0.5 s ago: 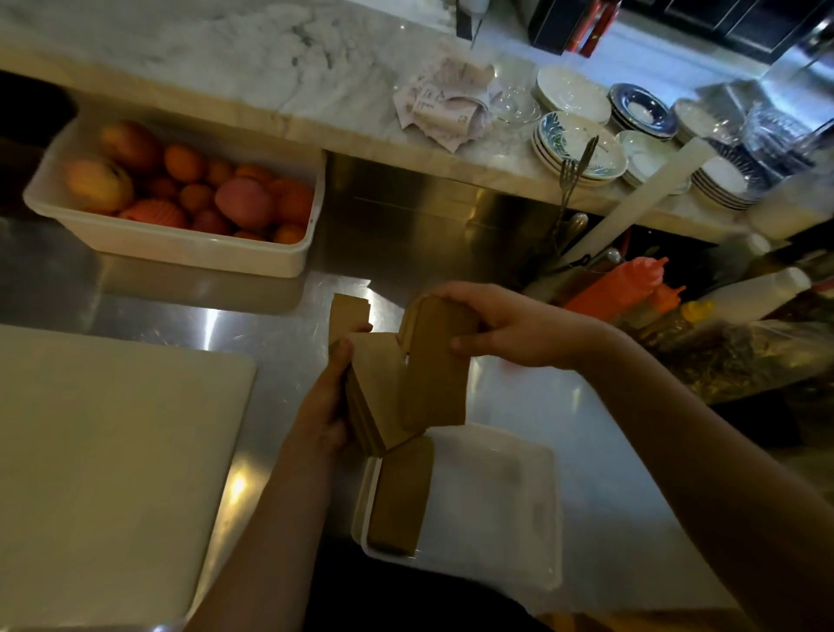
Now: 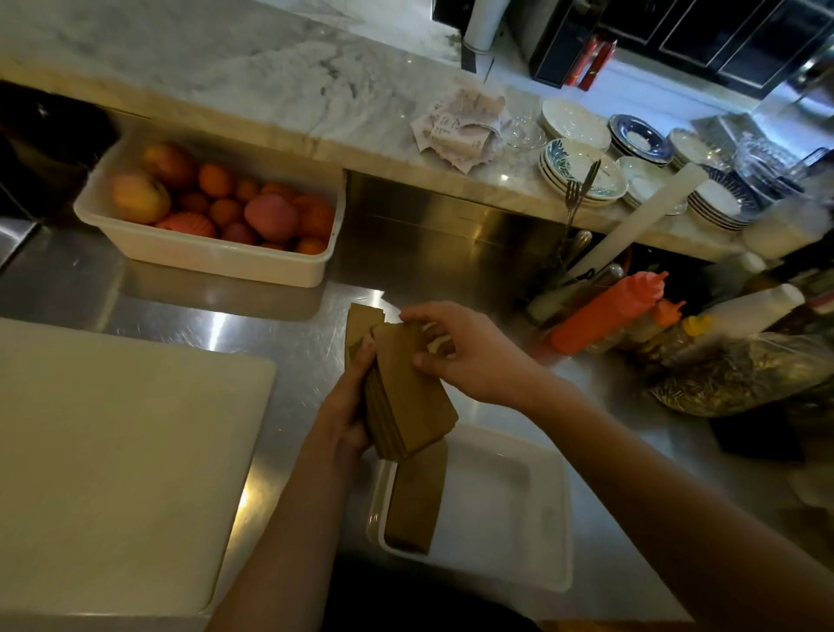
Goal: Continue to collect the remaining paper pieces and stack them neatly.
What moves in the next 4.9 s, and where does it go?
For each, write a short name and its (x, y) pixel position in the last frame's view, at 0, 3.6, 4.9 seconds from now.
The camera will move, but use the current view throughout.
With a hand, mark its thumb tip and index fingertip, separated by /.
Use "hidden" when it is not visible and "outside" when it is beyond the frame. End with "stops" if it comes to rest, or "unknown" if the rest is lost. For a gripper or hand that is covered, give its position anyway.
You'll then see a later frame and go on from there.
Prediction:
stack of brown paper pieces: (407, 391) (397, 376) (409, 386)
left hand: (380, 357)/(407, 345) (363, 348)/(384, 344) (392, 352)/(408, 349)
right hand: (412, 355)/(399, 310) (424, 339)/(411, 308) (417, 357)/(429, 329)

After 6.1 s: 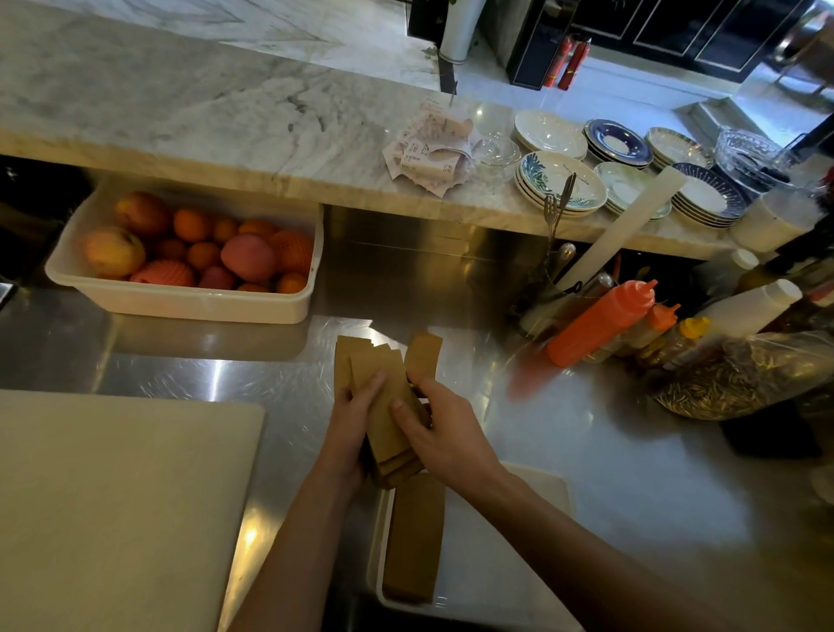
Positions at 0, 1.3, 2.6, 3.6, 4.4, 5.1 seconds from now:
stack of brown paper pieces: (390, 413) (358, 397) (372, 447) (469, 391) (364, 362) (368, 367)
left hand: (387, 371)/(382, 378) (347, 361)/(352, 376) (387, 417)/(379, 396) (473, 345)/(435, 347) (365, 324)/(355, 347) (373, 349)/(361, 359)
right hand: (390, 395)/(400, 364) (426, 351)/(434, 333) (399, 401)/(397, 397) (478, 381)/(460, 360) (369, 337)/(356, 352) (371, 343)/(362, 357)

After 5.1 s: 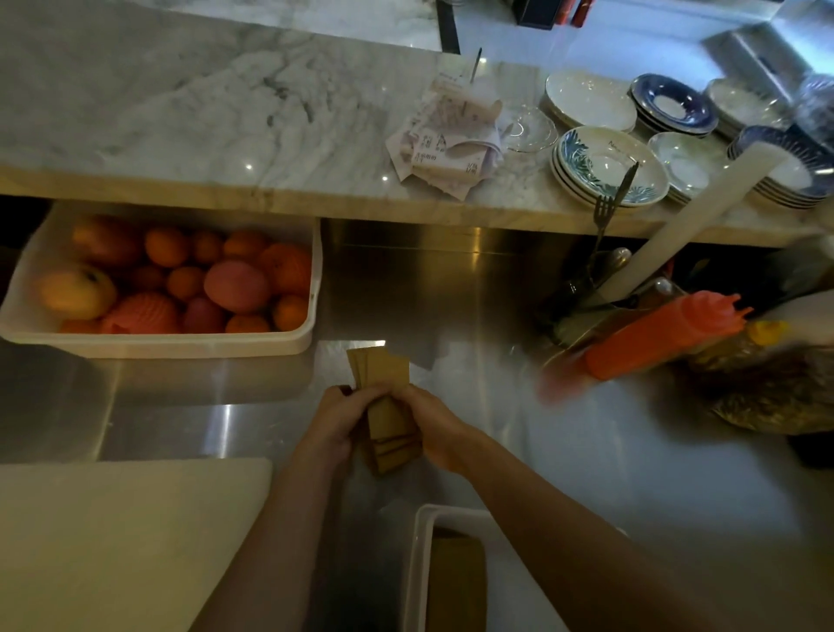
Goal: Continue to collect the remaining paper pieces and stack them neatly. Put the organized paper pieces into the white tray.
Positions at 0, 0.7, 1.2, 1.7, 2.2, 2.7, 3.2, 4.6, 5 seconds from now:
stack of brown paper pieces: (386, 408) (410, 397) (609, 442) (747, 503) (736, 528) (724, 547) (718, 538) (717, 540) (711, 533)
left hand: (391, 387)/(377, 395) (421, 370)/(400, 379) (632, 431)/(597, 396) (779, 524)/(727, 463) (751, 568)/(699, 488) (733, 590)/(687, 504) (715, 582)/(686, 505) (716, 577)/(677, 498) (705, 574)/(677, 495)
right hand: (388, 383)/(379, 396) (417, 375)/(407, 380) (625, 451)/(617, 391) (760, 536)/(741, 476) (744, 571)/(717, 503) (730, 592)/(719, 505) (730, 579)/(716, 503) (731, 577)/(714, 508) (725, 573)/(712, 508)

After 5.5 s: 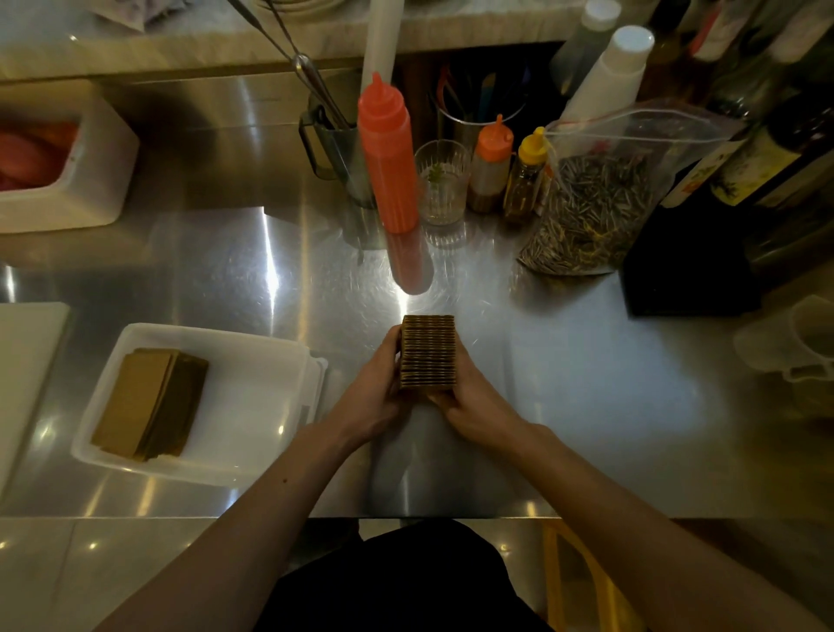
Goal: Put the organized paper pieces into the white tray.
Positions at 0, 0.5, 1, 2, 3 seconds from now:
stack of brown paper pieces: (427, 352) (402, 332) (269, 344) (275, 405) (279, 395)
left hand: (426, 383)/(419, 326) (396, 365)/(383, 303) (249, 359)/(244, 335) (262, 414)/(272, 398) (274, 384)/(283, 372)
right hand: (418, 384)/(427, 327) (403, 367)/(406, 309) (255, 370)/(287, 340) (273, 390)/(273, 391) (270, 365)/(296, 373)

